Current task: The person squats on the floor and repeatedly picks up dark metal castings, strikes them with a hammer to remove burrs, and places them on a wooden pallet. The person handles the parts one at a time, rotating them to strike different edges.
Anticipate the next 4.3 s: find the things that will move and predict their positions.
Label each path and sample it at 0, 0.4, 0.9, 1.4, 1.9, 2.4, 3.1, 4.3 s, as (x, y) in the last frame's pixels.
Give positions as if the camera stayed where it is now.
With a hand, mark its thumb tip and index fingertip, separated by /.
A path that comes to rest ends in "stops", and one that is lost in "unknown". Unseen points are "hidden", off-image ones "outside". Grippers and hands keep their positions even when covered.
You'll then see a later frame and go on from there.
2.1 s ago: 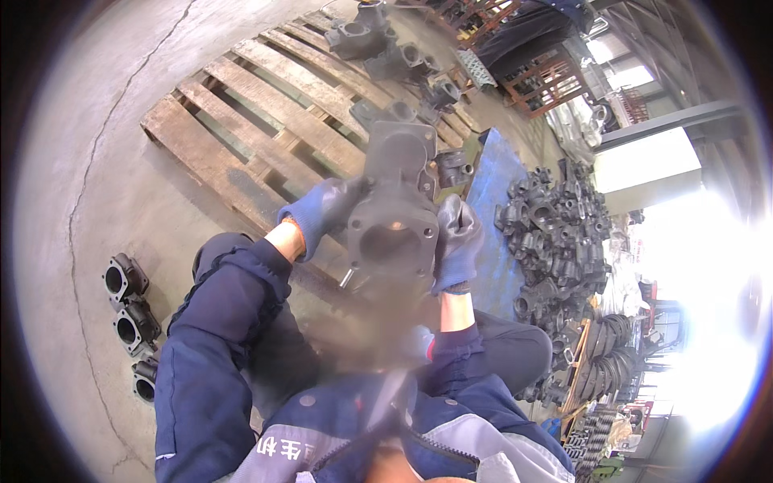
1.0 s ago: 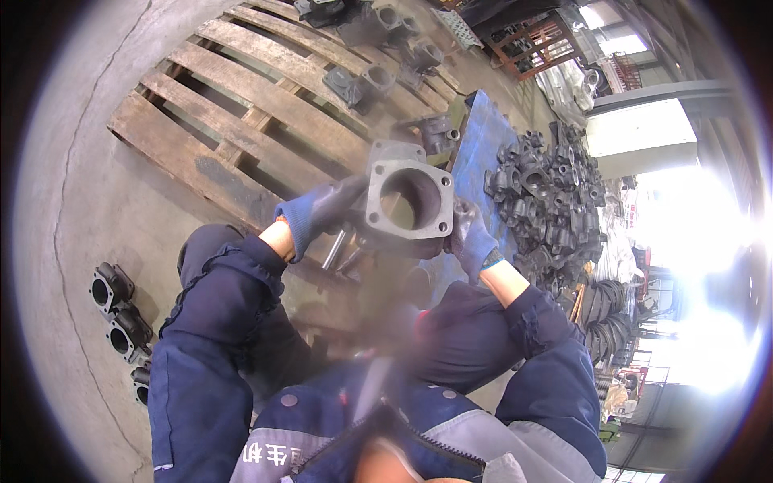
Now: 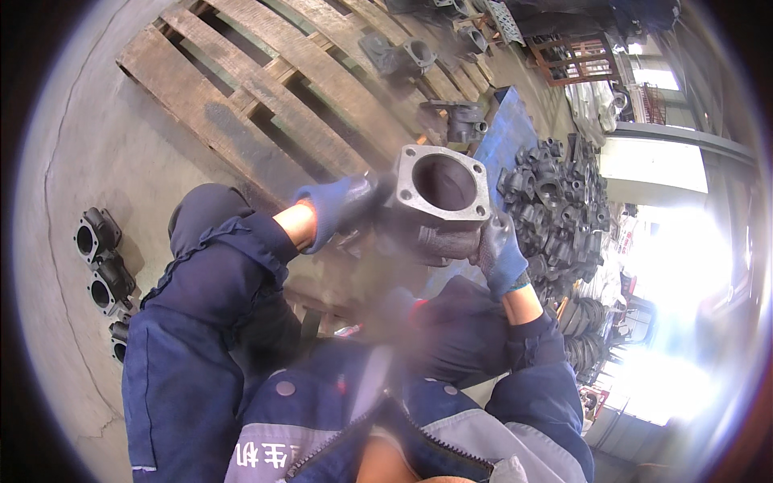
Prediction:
dark metal flanged casting: (435, 203) (441, 209) (455, 201) (455, 202) (450, 206) (432, 215) (422, 200) (413, 206)
left hand: (394, 187)/(388, 212) (386, 214)/(379, 214) (399, 192)/(396, 198) (402, 188)/(420, 175) (390, 203)/(391, 200) (403, 215)/(395, 233) (391, 181)/(378, 190) (379, 191)/(374, 192)
right hand: (479, 210)/(468, 212) (485, 213)/(475, 227) (501, 206)/(494, 216) (498, 203)/(489, 207) (488, 214)/(477, 206) (486, 216)/(481, 232) (473, 212)/(464, 211) (439, 236)/(435, 223)

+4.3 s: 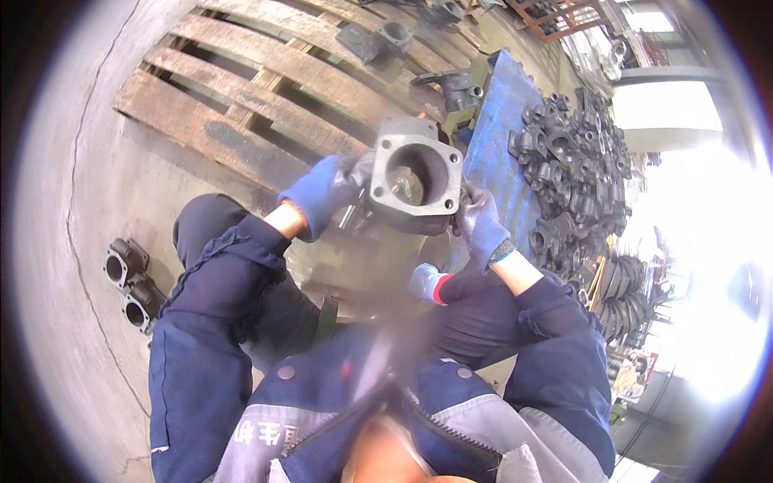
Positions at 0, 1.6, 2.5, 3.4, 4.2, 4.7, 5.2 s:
dark metal flanged casting: (413, 176) (365, 149) (362, 145) (367, 163) (354, 186) (301, 193) (286, 185)
left hand: (370, 166)/(371, 169) (336, 127)/(362, 130) (346, 188)/(355, 156) (343, 141)/(354, 133) (323, 139)/(330, 158) (292, 141)/(293, 157) (271, 207)/(262, 193)
right hand: (448, 203)/(442, 192) (459, 184)/(446, 155) (419, 172)/(437, 154) (432, 218)/(441, 171) (405, 178)/(402, 190) (342, 201)/(339, 204) (326, 207)/(319, 209)

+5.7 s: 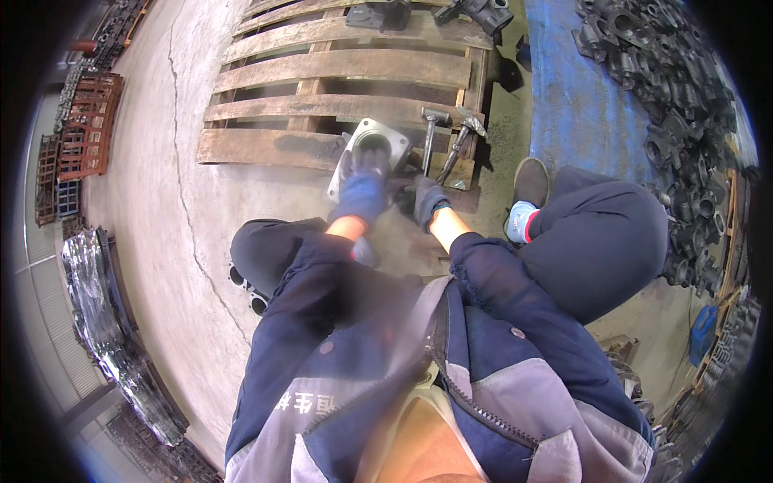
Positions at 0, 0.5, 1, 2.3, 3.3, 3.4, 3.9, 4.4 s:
dark metal flanged casting: (370, 159) (370, 151) (358, 155) (338, 18) stops
dark metal flanged casting: hidden hidden hidden hidden (648, 209) (646, 206) (623, 222) (602, 234)
left hand: (383, 179)/(373, 147) (355, 178)/(356, 167) (348, 181)/(351, 179) (335, 130)/(330, 118) (366, 151)/(362, 144) (358, 149)/(355, 141) (333, 126)/(332, 119) (328, 125)/(329, 125)
right hand: (409, 179)/(404, 183) (388, 169)/(406, 154) (359, 148)/(370, 134) (475, 77)/(479, 77) (655, 206)/(650, 205) (656, 206)/(649, 214) (585, 239)/(594, 238) (619, 228)/(636, 224)

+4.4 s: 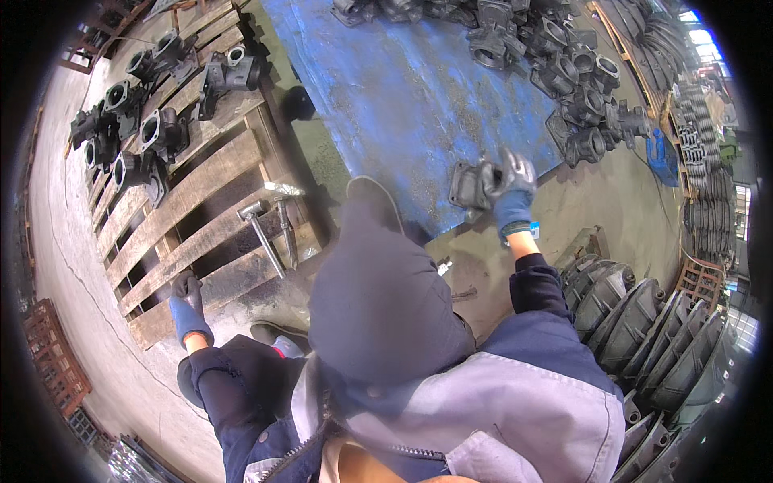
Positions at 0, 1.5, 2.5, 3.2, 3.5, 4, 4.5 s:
dark metal flanged casting: (476, 187) (228, 217) (248, 267) (208, 244) (208, 251) (226, 266) (237, 256)
left hand: (189, 281)/(191, 278) (132, 300)/(131, 294) (224, 294)/(222, 293) (171, 284)/(191, 282) (156, 288)/(192, 283) (192, 275)/(215, 268) (230, 288)/(232, 276)
right hand: (491, 167)/(507, 149) (234, 211)/(220, 203) (268, 240)/(273, 236) (234, 211)/(231, 206) (247, 213)/(232, 196) (228, 239)/(242, 233) (246, 212)/(259, 222)

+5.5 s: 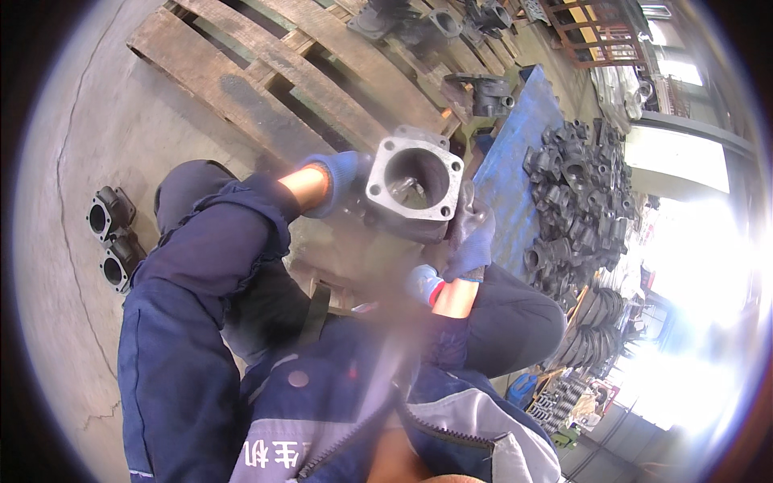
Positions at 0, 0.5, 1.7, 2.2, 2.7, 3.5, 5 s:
dark metal flanged casting: (413, 184) (422, 177) (424, 148) (391, 134) (364, 146) (367, 125) (314, 169)
left hand: (394, 194)/(392, 198) (367, 203)/(368, 189) (380, 77)/(380, 132) (351, 118)/(369, 96) (324, 157)/(336, 127) (320, 111)/(325, 68) (311, 110)/(311, 123)
right hand: (466, 195)/(455, 196) (462, 192)/(453, 183) (476, 183)/(449, 185) (413, 185)/(444, 157) (380, 201)/(436, 166) (373, 202)/(415, 165) (352, 187)/(352, 190)

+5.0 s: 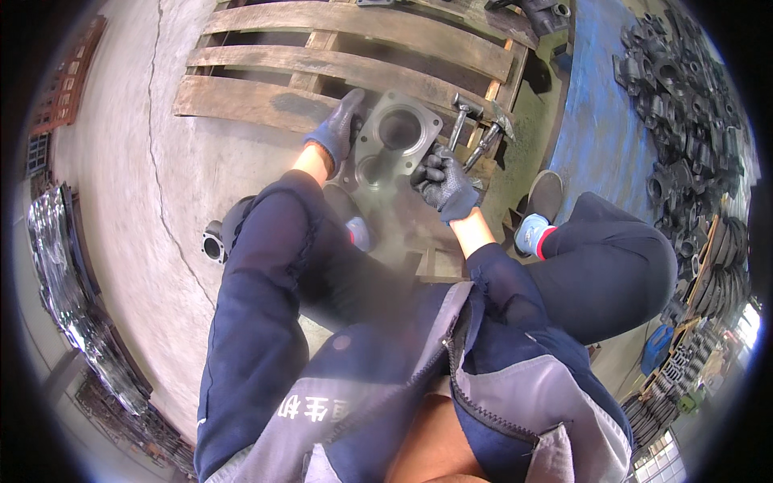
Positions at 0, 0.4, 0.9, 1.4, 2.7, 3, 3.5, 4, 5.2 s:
dark metal flanged casting: (389, 147) (400, 134) (404, 126) (399, 135) stops
steel-handled round-faced hammer: (460, 122) (460, 122) (460, 122) (460, 122) (463, 121) (465, 112) (422, 134) (432, 123) (424, 128)
left hand: (357, 97)/(367, 106) (414, 154)/(403, 125) (383, 141)/(382, 127) (374, 153)/(373, 134) (372, 150)/(367, 131) (372, 147)/(368, 132) (381, 149)/(381, 134) (381, 147)/(382, 130) (381, 147)/(379, 127)
right hand: (435, 152)/(437, 155) (433, 150)/(430, 161) (432, 157)/(437, 155) (420, 138)/(417, 134) (452, 125)/(459, 131) (469, 110)/(452, 111) (434, 138)/(425, 145) (440, 126)/(430, 150) (441, 128)/(423, 147)

